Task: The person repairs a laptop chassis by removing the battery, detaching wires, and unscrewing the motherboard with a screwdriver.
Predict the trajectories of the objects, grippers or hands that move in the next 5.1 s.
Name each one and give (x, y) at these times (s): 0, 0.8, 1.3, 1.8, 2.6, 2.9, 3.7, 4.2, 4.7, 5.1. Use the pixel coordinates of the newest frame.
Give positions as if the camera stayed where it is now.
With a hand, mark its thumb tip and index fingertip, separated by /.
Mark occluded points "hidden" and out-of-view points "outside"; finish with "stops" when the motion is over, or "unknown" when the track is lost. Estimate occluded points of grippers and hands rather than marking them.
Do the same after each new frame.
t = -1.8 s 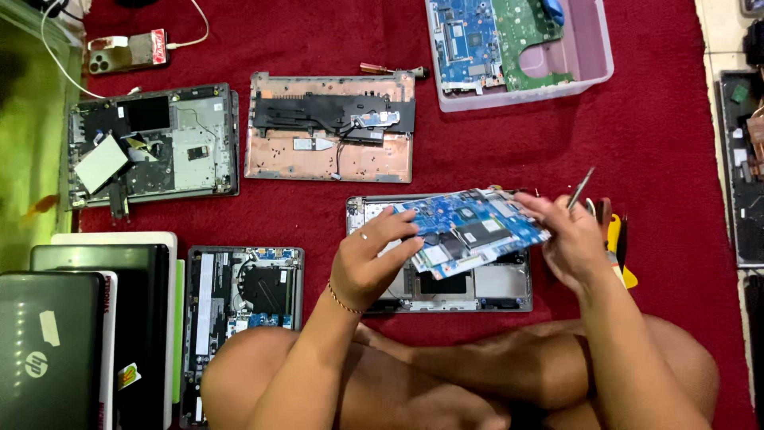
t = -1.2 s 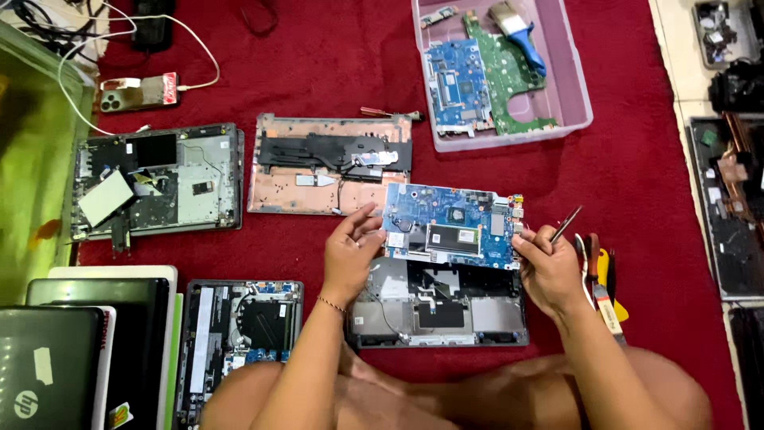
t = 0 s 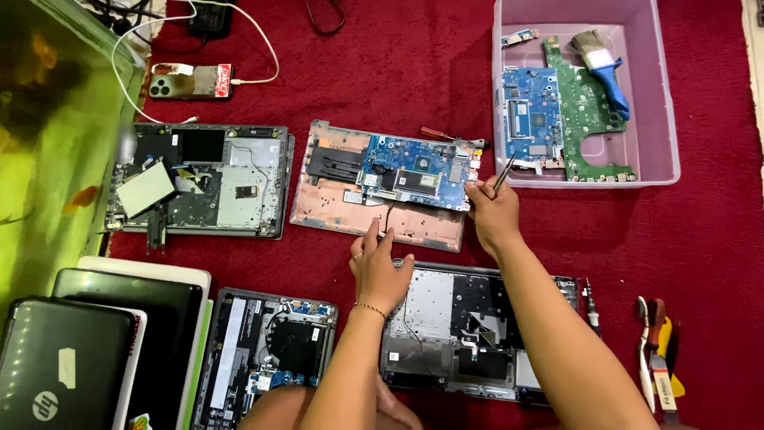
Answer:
blue laptop motherboard: (418, 172) (424, 162) (425, 179) (428, 185) stops
metal tweezers: (504, 173) (519, 167) (495, 183) (525, 264) (561, 356) (548, 348) (552, 314) (450, 145) (432, 144) (536, 256)
short black cable: (388, 216) (375, 204) (368, 207) (444, 251) (505, 353) (508, 355) (431, 295) (360, 221) (360, 226) (351, 221)
small narrow circuit board: hidden (400, 215) (388, 219) (469, 287) (535, 357) (537, 356) (513, 346) (424, 190) (418, 189) (423, 194)
left hand: (411, 260)/(393, 235) (370, 229)/(371, 220) (357, 229)/(354, 219) (421, 257)/(422, 255) (520, 363)/(526, 357) (517, 363)/(527, 360) (464, 292)/(470, 286) (353, 223)/(349, 215) (342, 227)/(352, 224) (334, 230)/(344, 225)
right hand: (468, 186)/(488, 196) (478, 181)/(499, 191) (472, 197)/(490, 206) (488, 272)/(515, 285) (529, 363)/(547, 373) (523, 360)/(552, 375) (520, 331)/(550, 348) (438, 185)/(455, 178) (428, 176)/(439, 171) (502, 269)/(523, 274)

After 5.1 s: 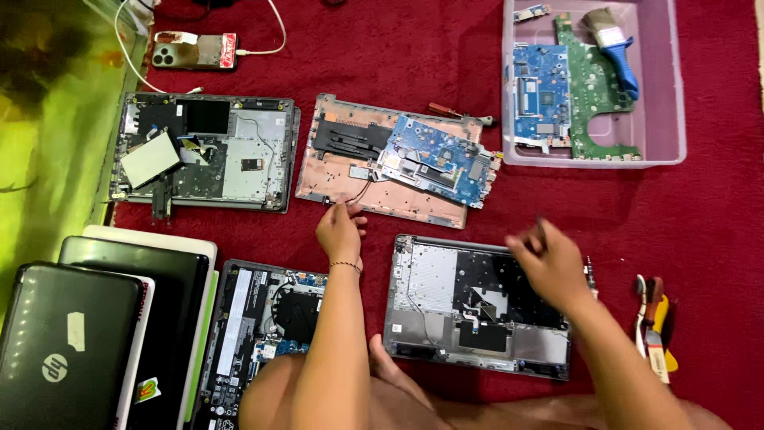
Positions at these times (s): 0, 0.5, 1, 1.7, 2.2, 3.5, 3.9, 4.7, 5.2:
metal tweezers: (540, 232) (606, 326) (608, 284) (609, 290) (611, 297) stops
empty grey laptop chassis: (480, 306) (480, 306) (480, 306) (475, 301) (475, 302) (471, 253) (384, 64) (383, 45) (383, 45)
screwdriver with beige and black handle: (481, 121) (481, 121) (481, 121) (481, 121) (481, 121) (481, 121) hidden hidden (451, 124)
left hand: (340, 203)/(350, 199) (342, 206)/(353, 207) (409, 274)/(408, 256) (393, 302)/(379, 281) (391, 300)/(384, 284) (374, 277)/(355, 234) (295, 74)/(285, 56) (322, 104)/(306, 93) (335, 149)/(311, 127)
right hand: (507, 244)/(527, 248) (585, 327)/(611, 351) (604, 298)/(607, 292) (606, 303)/(621, 292) (564, 304)/(566, 302) (583, 261)/(588, 241) (453, 60)/(471, 51) (466, 115)/(462, 115) (457, 135)/(454, 133)

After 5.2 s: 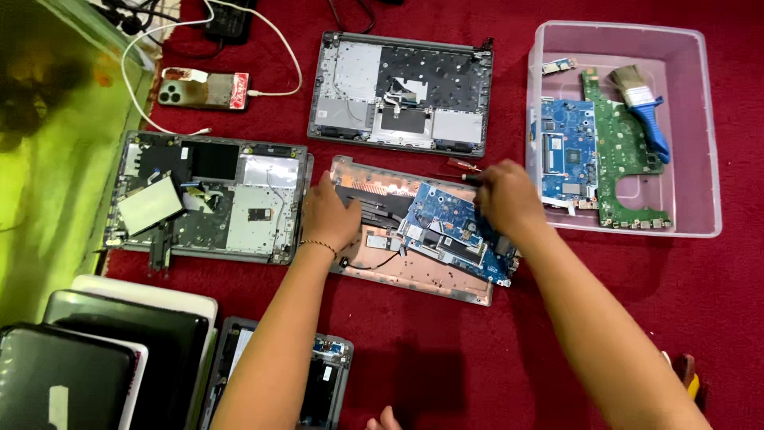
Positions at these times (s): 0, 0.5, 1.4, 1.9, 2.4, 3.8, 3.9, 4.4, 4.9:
opened laptop with battery and fan: (320, 382) (320, 382) (320, 382) (267, 411) (275, 404) (497, 365) (494, 360) (498, 353) (495, 351)
screwdriver with beige and black handle: (475, 180) (483, 178) (496, 173) stops
left hand: (355, 207)/(328, 179) (366, 244)/(354, 214) outside outside outside (438, 360)/(402, 336) (437, 356)/(403, 336) (429, 350)/(409, 328) (422, 352)/(400, 332)
right hand: (481, 191)/(478, 188) (467, 176)/(465, 165) (385, 403)/(380, 385) (300, 353)/(319, 311) (310, 351)/(334, 325) (576, 373)/(583, 359) (579, 374)/(588, 357) (585, 377)/(598, 354) (572, 376)/(592, 344)

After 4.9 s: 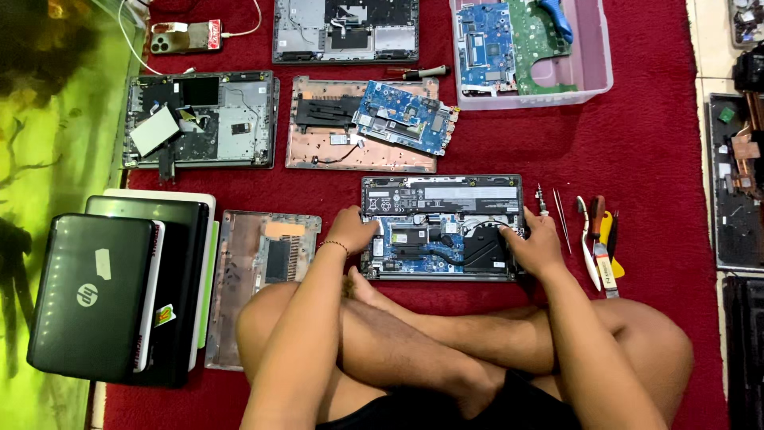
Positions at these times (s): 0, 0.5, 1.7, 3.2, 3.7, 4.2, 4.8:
silver and black precision screwdriver: (541, 203) (541, 203) (541, 203) (541, 203) (541, 203) (556, 207) (418, 240)
left hand: (377, 225)/(362, 218) (374, 231)/(360, 227) (368, 233)/(373, 205) (377, 223)/(363, 218) (374, 232)/(363, 223) (366, 243)/(361, 237) (379, 249)/(369, 251)
right hand: (500, 229)/(520, 207) (500, 241)/(517, 218) (431, 214)/(440, 202) (509, 231)/(520, 223) (518, 233)/(527, 227) (541, 228)/(553, 222) (427, 249)/(427, 235)

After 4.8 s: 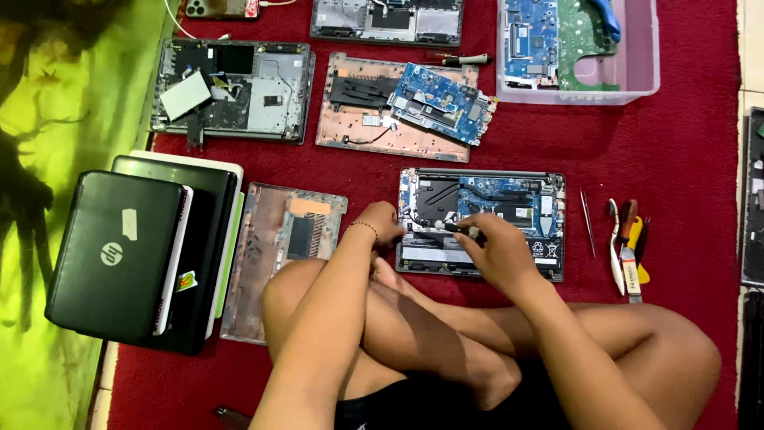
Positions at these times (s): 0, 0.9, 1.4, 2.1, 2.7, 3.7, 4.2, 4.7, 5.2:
silver and black precision screwdriver: (451, 227) (429, 227) (430, 227) (417, 225) (406, 223) (405, 222) (409, 220) (414, 223) (427, 219)
left hand: (404, 234)/(394, 235) (405, 235)/(393, 236) (403, 232)/(394, 235) (397, 230)/(392, 236) (403, 224)/(406, 220) (399, 229)/(401, 225) (406, 231)/(411, 226) stops
right hand: (460, 236)/(462, 222) (437, 235)/(441, 228) (438, 237)/(443, 231) (423, 236)/(415, 230) (431, 222)/(428, 224) (417, 228)/(401, 202) (423, 226)/(412, 207) (427, 225)/(418, 209) (430, 226)/(431, 217)

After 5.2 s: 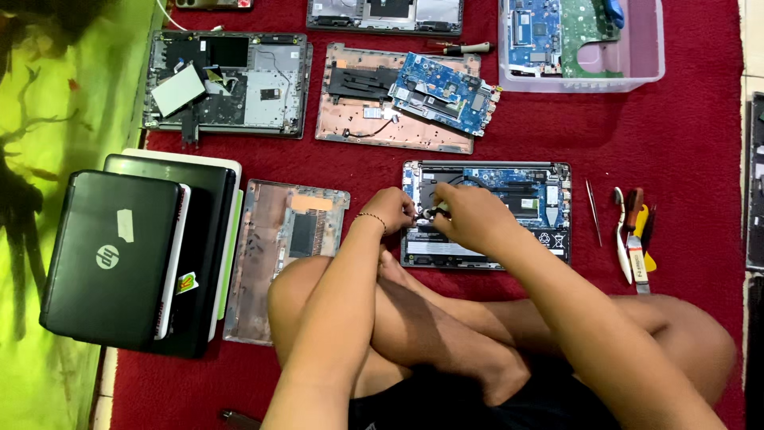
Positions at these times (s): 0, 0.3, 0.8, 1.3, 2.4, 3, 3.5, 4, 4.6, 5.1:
silver and black precision screwdriver: (436, 210) (469, 209) (507, 219) (503, 219) (471, 221) (471, 217) (469, 214) (469, 216) (473, 214) (496, 217)
left hand: (411, 224)/(414, 219) (415, 215)/(414, 213) (413, 208)/(412, 209) (413, 207)/(413, 210) (414, 219)/(420, 220) (419, 224)/(425, 221) (437, 216)/(442, 213) (444, 223)/(449, 220) stops
right hand: (439, 217)/(440, 208) (470, 218)/(475, 207) (502, 224)/(509, 218) (499, 221)/(507, 217) (489, 224)/(488, 220) (494, 226)/(491, 223) (478, 219)/(477, 201) (477, 216)/(477, 201) (485, 216)/(477, 198) (496, 223)/(499, 217)

